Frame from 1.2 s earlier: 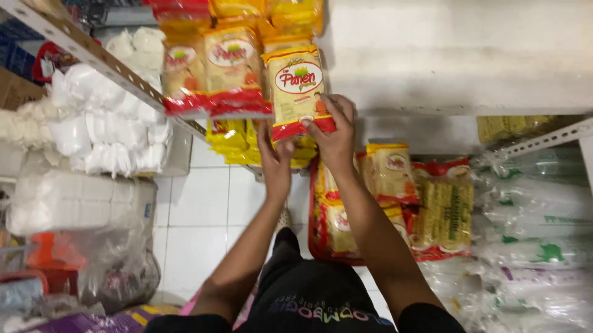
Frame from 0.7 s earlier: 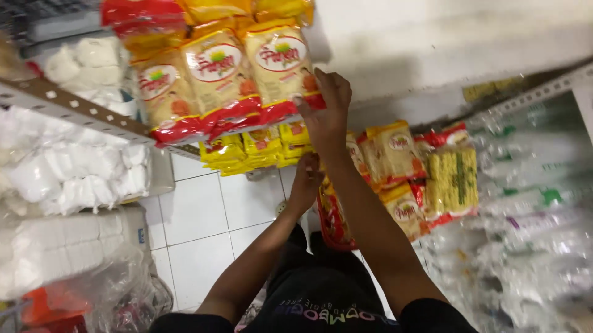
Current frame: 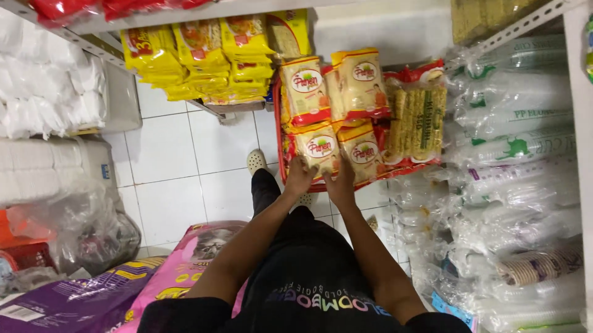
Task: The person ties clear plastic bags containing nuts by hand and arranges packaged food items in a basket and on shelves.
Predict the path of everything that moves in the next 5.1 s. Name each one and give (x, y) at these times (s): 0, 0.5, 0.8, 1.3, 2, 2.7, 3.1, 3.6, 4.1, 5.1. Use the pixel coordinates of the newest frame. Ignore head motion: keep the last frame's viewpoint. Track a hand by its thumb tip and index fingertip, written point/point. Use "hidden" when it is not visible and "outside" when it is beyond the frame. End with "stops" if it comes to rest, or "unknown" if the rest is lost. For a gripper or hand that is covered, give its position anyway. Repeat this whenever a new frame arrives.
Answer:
yellow and red Panen noodle packet: (318, 152) (284, 158) (143, 90) outside outside outside stops
yellow and red Panen noodle packet: (361, 154) (361, 154) (361, 154) (361, 154) (361, 154) (361, 154) (361, 154) (361, 154) (363, 173) outside
left hand: (317, 168)/(308, 160) (280, 171)/(266, 160) (177, 122)/(151, 107) outside outside outside (205, 77)/(200, 57) (303, 190)/(309, 181) (351, 186)/(344, 172) (240, 38)/outside
right hand: (325, 172)/(341, 152) (291, 185)/(305, 152) (208, 141)/(200, 98) outside (156, 9)/outside outside (253, 56)/(273, 35) (331, 178)/(339, 167) (376, 179)/(386, 176) outside

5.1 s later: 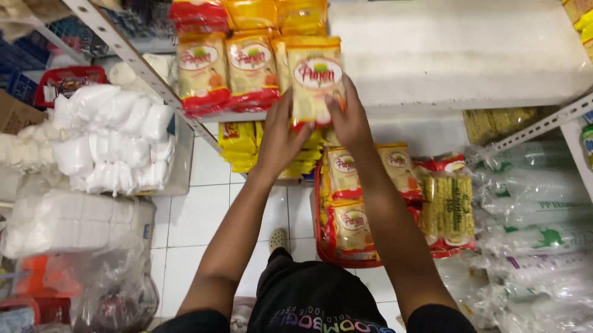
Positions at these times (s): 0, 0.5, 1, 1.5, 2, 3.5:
yellow and red Panen noodle packet: (315, 80) (308, 53) (296, 72) stops
yellow and red Panen noodle packet: hidden hidden (386, 223) (379, 231) (372, 213) (258, 62)
left hand: (311, 125)/(290, 88) (305, 98)/(295, 76) (338, 236)/(340, 229) (378, 260)/(368, 245) (367, 248)/(355, 236) (311, 225)/(308, 218)
right hand: (330, 95)/(337, 73) (337, 78)/(349, 65) (381, 240)/(393, 229) (388, 246)/(390, 242) (390, 232)/(385, 222) (350, 218)/(355, 213)

